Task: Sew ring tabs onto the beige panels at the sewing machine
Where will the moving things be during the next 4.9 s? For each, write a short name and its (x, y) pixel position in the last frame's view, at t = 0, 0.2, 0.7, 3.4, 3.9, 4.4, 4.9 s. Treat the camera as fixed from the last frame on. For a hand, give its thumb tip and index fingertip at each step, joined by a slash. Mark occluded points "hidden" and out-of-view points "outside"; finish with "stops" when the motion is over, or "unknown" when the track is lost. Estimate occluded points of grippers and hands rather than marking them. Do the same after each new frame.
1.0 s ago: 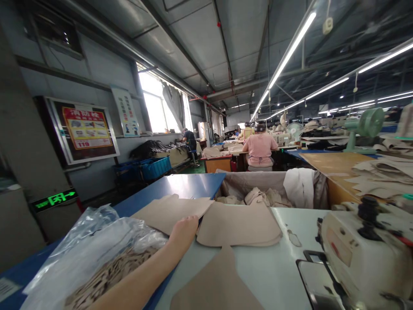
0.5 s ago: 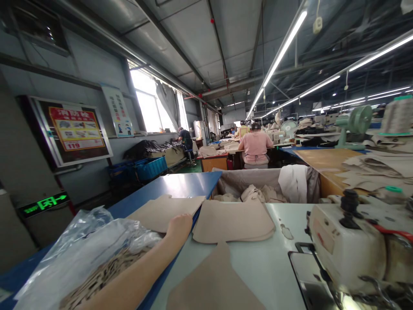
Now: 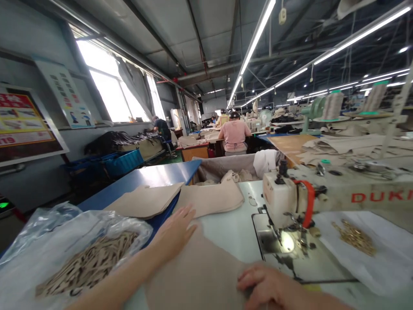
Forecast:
beige fabric panel: (197, 274) (225, 309) outside (229, 270) stops
left hand: (194, 226)/(196, 213) (219, 287)/(225, 256) (227, 295)/(230, 257) (94, 260)/(108, 259) unknown

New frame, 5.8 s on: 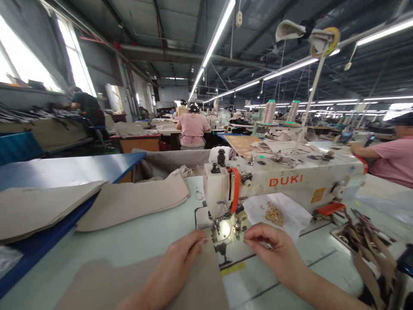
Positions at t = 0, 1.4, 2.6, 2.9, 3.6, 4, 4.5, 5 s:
small beige fabric tab: (206, 239) (206, 247) (205, 261) (205, 254) (206, 252) (208, 251) (209, 251) (218, 248)
small gold metal ring: (245, 239) (211, 245) (207, 260) (208, 252) (208, 250) (206, 251) (206, 251) (212, 250)
left hand: (201, 242)/(207, 247) (204, 249)/(207, 255) (199, 269)/(201, 266) (202, 260)/(200, 261) (202, 255)/(204, 255) (203, 254)/(208, 255) (205, 255)/(208, 261) (204, 257)/(208, 248)
right hand: (248, 242)/(245, 242) (214, 250)/(210, 249) (205, 277)/(208, 262) (212, 258)/(215, 259) (210, 255)/(214, 252) (212, 254)/(211, 257) (216, 253)/(211, 258) (222, 251)/(220, 255)

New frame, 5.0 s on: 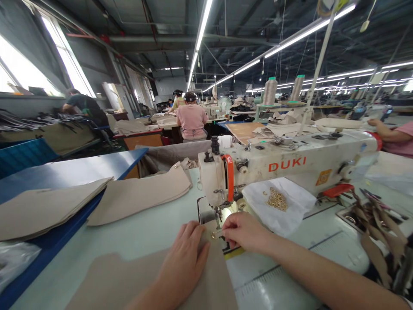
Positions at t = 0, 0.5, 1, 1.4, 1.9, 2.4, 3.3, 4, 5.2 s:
beige fabric panel: (154, 281) (154, 281) (154, 281) (154, 281) (154, 288) (153, 283) (153, 288) (155, 291) (163, 266)
small beige fabric tab: (219, 232) (213, 236) (216, 231) (218, 234) (219, 241) (217, 239) (218, 237) (216, 232) (221, 216)
left hand: (206, 242)/(210, 233) (203, 246)/(209, 240) (213, 237)/(217, 245) (212, 237)/(216, 246) (212, 236)/(217, 244) (212, 236)/(217, 242) (214, 232)/(219, 238) (215, 235)/(219, 240) (219, 218)/(224, 220)

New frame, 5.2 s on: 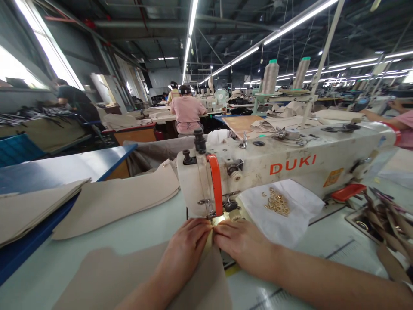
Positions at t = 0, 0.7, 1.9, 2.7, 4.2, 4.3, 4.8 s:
beige fabric panel: (150, 278) (146, 288) (140, 298) (143, 293) (148, 287) stops
small beige fabric tab: (212, 226) (212, 226) (212, 241) (213, 242) (212, 229) stops
left hand: (209, 231)/(215, 231) (209, 229)/(216, 232) (210, 238)/(212, 247) (211, 239)/(213, 243) (210, 230)/(216, 233) stops
right hand: (219, 248)/(216, 246) (219, 247)/(214, 245) (216, 274)/(216, 270) (216, 274)/(218, 270) (219, 249)/(214, 245) stops

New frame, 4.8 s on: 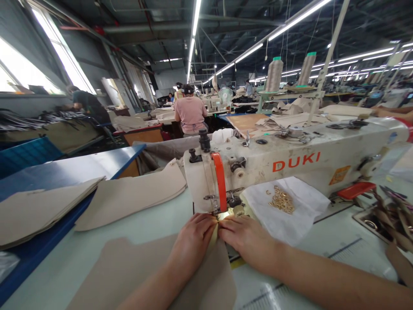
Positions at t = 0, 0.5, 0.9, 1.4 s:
beige fabric panel: (160, 272) (156, 281) (157, 276) (156, 270)
left hand: (215, 223)/(221, 225) (213, 233)/(220, 227) (212, 237)/(219, 227) (212, 233)/(218, 224)
right hand: (225, 242)/(219, 238) (225, 247)/(220, 244) (224, 249)/(223, 246) (224, 243)/(223, 242)

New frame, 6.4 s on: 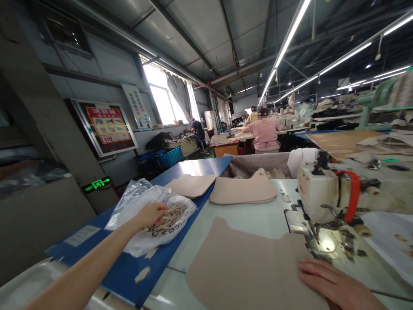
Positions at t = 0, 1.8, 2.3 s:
right hand: (327, 289)/(296, 279) (352, 271)/(346, 278) unknown

